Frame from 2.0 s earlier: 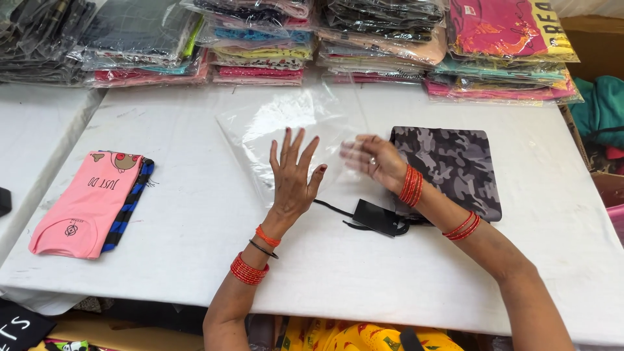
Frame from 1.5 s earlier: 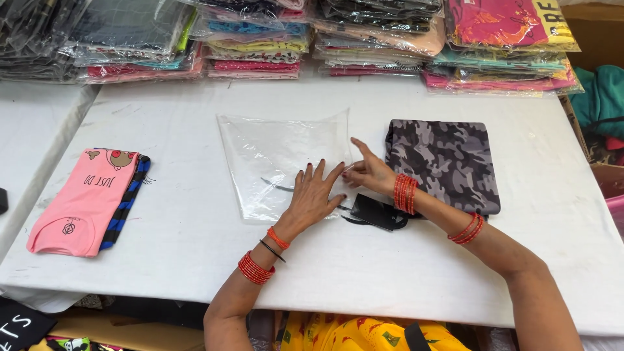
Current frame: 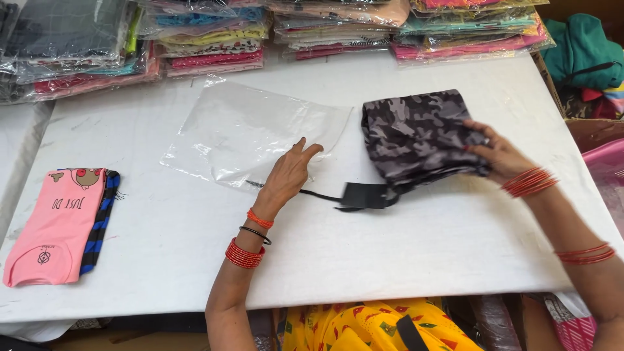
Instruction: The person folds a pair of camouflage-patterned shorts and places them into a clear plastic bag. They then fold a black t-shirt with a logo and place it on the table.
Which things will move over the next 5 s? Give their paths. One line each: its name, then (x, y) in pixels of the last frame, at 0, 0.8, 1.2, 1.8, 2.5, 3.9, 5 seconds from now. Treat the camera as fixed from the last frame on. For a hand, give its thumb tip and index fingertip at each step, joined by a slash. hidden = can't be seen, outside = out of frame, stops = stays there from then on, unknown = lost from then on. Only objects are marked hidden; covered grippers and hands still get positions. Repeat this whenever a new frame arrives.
camouflage shorts: (419, 138) (447, 147) (447, 147) (443, 147) (439, 146) (432, 136) (429, 146)
clear plastic bag: (255, 137) (253, 138) (252, 139) (252, 141) (301, 168) (313, 189) (278, 205)
left hand: (297, 162)/(318, 144) (301, 161)/(306, 162) (302, 161)/(307, 154) (304, 163)/(307, 159) (373, 195)/(375, 195) (414, 173)/(429, 167) (359, 206)/(351, 191)
right hand: (468, 148)/(464, 124) (441, 232)/(438, 215) (503, 221)/(494, 215) (462, 162)/(470, 136) (463, 177)/(477, 114) (453, 194)/(449, 151) (465, 186)/(457, 152)

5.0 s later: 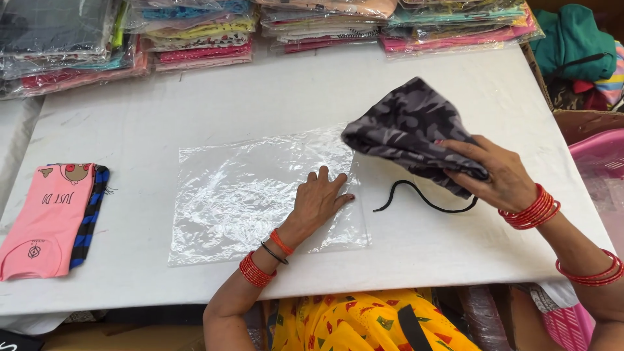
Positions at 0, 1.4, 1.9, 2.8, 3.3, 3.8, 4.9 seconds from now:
camouflage shorts: (414, 135) (403, 182) (391, 158) (331, 149) (281, 128) (290, 134) (295, 138)
clear plastic bag: (268, 197) (320, 140) (332, 129) (308, 127) (310, 142) (312, 146) (320, 146)
left hand: (349, 197)/(341, 182) (371, 171)/(379, 162) (366, 174)/(381, 159) (381, 182)/(400, 153) (378, 181)/(395, 154) (374, 182)/(387, 155) (379, 189)/(407, 159)
right hand: (451, 174)/(443, 140) (445, 212)/(424, 184) (426, 198)/(417, 164) (381, 180)/(376, 155) (316, 156)/(303, 123) (332, 148)/(327, 111) (326, 167)/(321, 135)

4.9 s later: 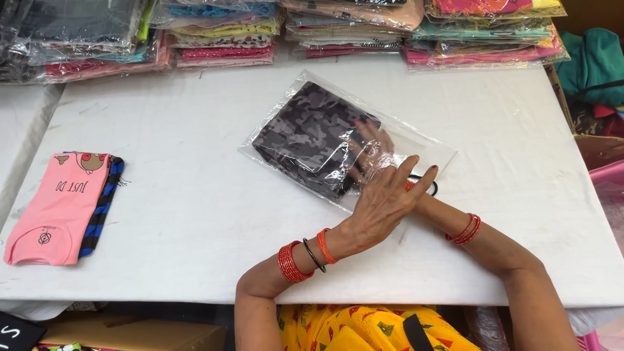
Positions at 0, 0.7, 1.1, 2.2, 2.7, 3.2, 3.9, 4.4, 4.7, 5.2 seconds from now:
camouflage shorts: (315, 138) (312, 138) (307, 139) (312, 134) (311, 132) (307, 127) (308, 126) (315, 127) (319, 127) (343, 116)
clear plastic bag: (341, 148) (331, 151) (330, 152) (335, 147) (342, 152) (342, 147) (337, 141) (339, 147) (344, 148) (362, 142)
left hand: (397, 197)/(429, 169) (398, 205)/(400, 199) (394, 213)/(397, 208) (398, 211)/(408, 202) (395, 201)/(406, 145) (401, 177)/(403, 135) (323, 118)/(314, 92) (368, 220)/(375, 183) (356, 202)/(376, 195) (335, 205)/(360, 199)
right hand: (344, 171)/(342, 138) (350, 162)/(326, 159) (315, 132)/(323, 118) (306, 183)/(298, 161) (345, 182)/(321, 147) (348, 174)/(323, 143) (361, 167)/(342, 134) (441, 130)/(427, 128) (400, 118)/(405, 101) (429, 145)/(430, 131)

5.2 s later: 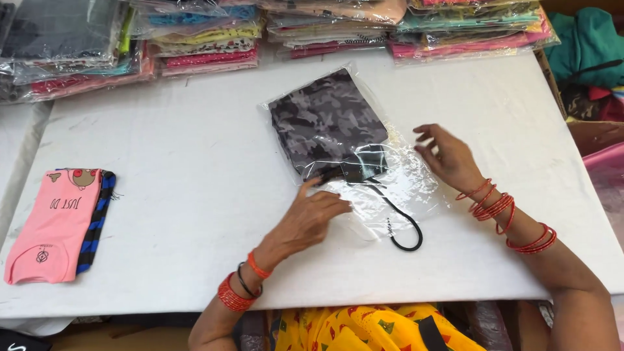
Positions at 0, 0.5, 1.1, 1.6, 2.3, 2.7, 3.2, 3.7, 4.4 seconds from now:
left hand: (323, 215)/(349, 208) (371, 222)/(361, 209) (357, 211)/(354, 203) (352, 185)/(355, 183) (351, 192)/(360, 187) (339, 174)/(346, 171) (331, 169)/(336, 168) (329, 172)/(337, 170) (331, 182)/(345, 176)
right hand: (415, 150)/(415, 136) (409, 250)/(396, 236) (399, 232)/(386, 218) (378, 220)/(364, 192) (360, 185)/(350, 159) (341, 144)/(340, 130) (331, 143)/(343, 124) (321, 136)/(320, 119) (329, 183)/(321, 149)

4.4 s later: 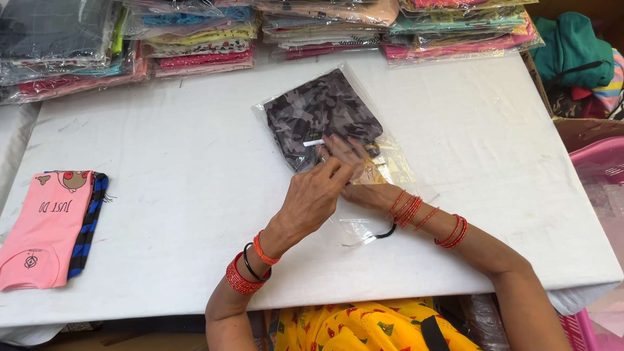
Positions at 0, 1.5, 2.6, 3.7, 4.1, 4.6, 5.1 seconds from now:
left hand: (331, 180)/(346, 173) (301, 193)/(275, 167) (302, 197)/(289, 169) stops
right hand: (327, 181)/(320, 147) (402, 147)/(401, 131) (356, 195)/(334, 181) (329, 213)/(310, 199) (321, 200)/(299, 179) (314, 201)/(300, 180) (335, 203)/(330, 174)

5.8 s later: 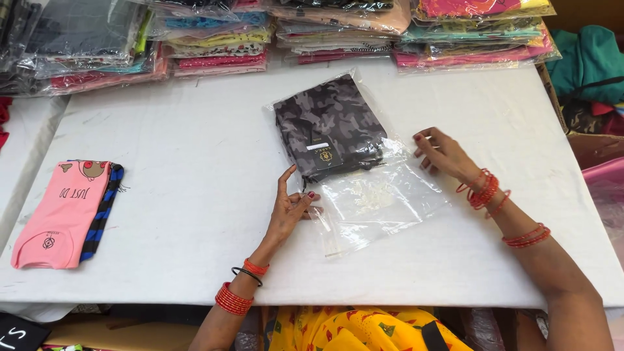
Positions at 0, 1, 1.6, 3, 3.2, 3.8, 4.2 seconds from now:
camouflage shorts: (330, 128) (328, 128) (332, 124) (335, 147) (339, 147) (342, 146) (341, 151)
clear plastic bag: (351, 163) (348, 162) (339, 139) (338, 151) (342, 150) (345, 148) (344, 153)
left hand: (312, 195)/(292, 167) (309, 204)/(310, 181) (285, 178)/(286, 157) (322, 187)/(325, 164) (345, 208)/(352, 181) (368, 190)/(368, 159) (360, 160)/(356, 144)
right hand: (418, 137)/(417, 141) (408, 160)/(400, 129) (410, 136)/(402, 128) (378, 172)/(368, 145) (372, 192)/(364, 157) (341, 130)/(339, 103) (339, 131)/(338, 99)

